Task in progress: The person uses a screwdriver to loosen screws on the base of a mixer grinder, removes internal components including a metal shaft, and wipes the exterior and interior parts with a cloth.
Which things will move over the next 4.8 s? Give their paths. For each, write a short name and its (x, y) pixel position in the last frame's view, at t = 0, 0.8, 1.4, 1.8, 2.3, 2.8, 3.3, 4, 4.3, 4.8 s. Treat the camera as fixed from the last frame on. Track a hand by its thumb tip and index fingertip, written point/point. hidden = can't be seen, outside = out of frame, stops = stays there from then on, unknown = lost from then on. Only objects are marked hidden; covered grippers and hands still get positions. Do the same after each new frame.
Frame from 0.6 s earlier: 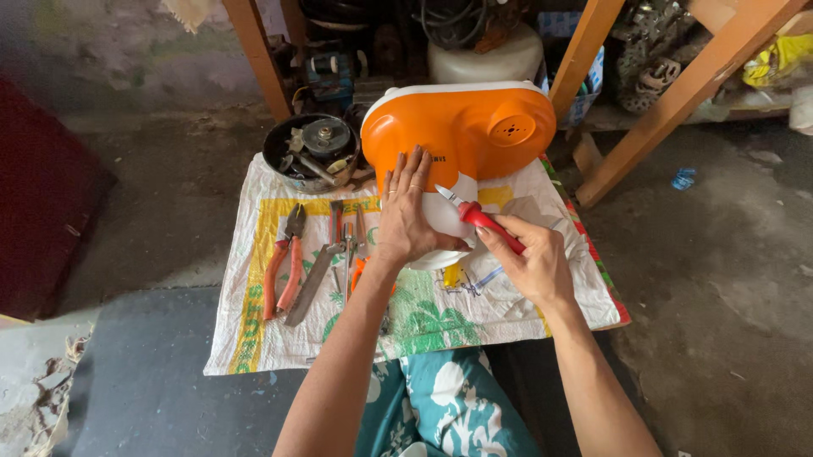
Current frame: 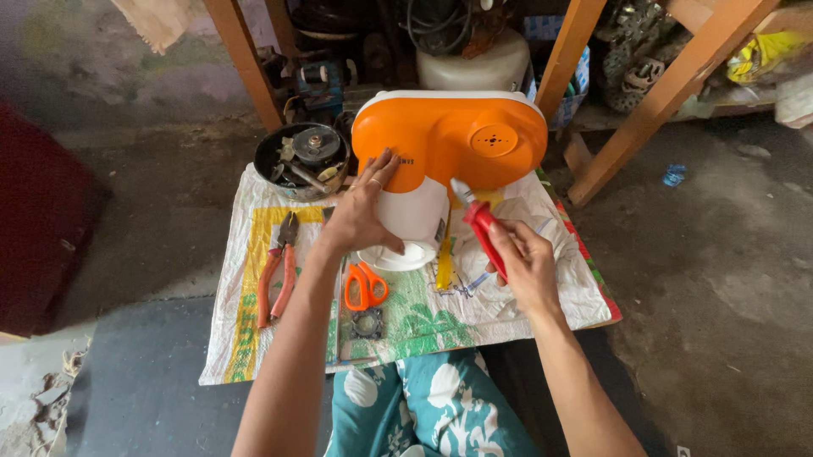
red-handled cutting pliers: (481, 221) (463, 214) (455, 221) (479, 208) (444, 237) (444, 239) (449, 214) (486, 221) (463, 245) (477, 262)
left hand: (404, 251)/(394, 157) (423, 216)/(360, 141) (423, 219)/(366, 143) (422, 216)/(365, 141) (422, 218)/(364, 142) (420, 218)/(363, 145) (434, 224)/(376, 146) (443, 227)/(388, 147) (441, 222)/(385, 146) (380, 203)/(363, 172)
right hand: (494, 231)/(487, 227) (469, 234)/(469, 213) (463, 236)/(458, 222) (491, 222)/(483, 206) (457, 251)/(449, 237) (453, 252)/(444, 243) (454, 231)/(457, 214) (483, 243)/(487, 231) (455, 258)/(479, 240) (414, 248)/(458, 195)

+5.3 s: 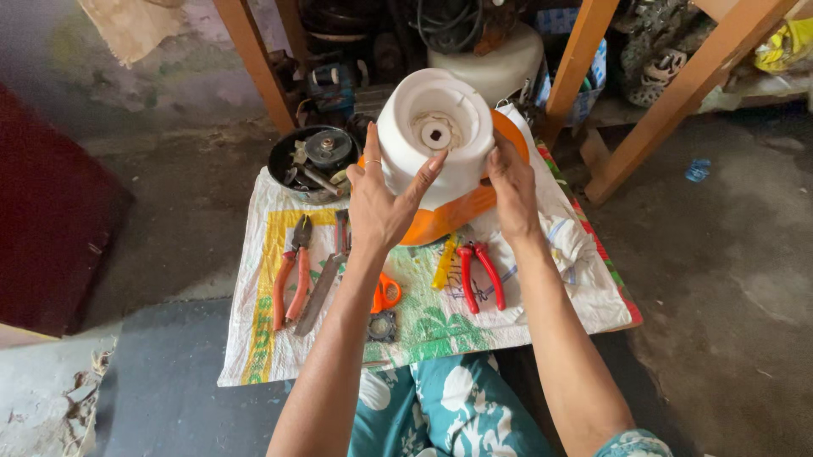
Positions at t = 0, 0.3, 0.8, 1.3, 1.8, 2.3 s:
red-handled cutting pliers: (479, 267) (479, 267) (488, 249) (462, 192) (476, 184) (478, 185)
left hand: (441, 165)/(366, 126) (426, 145)/(353, 101) (451, 94)/(383, 34) (447, 103)/(399, 70) stops
right hand: (490, 152)/(484, 125) (466, 210)/(488, 184) (482, 261)/(487, 252) (467, 210)/(464, 198) (482, 200)/(473, 189) (488, 203)/(479, 190)

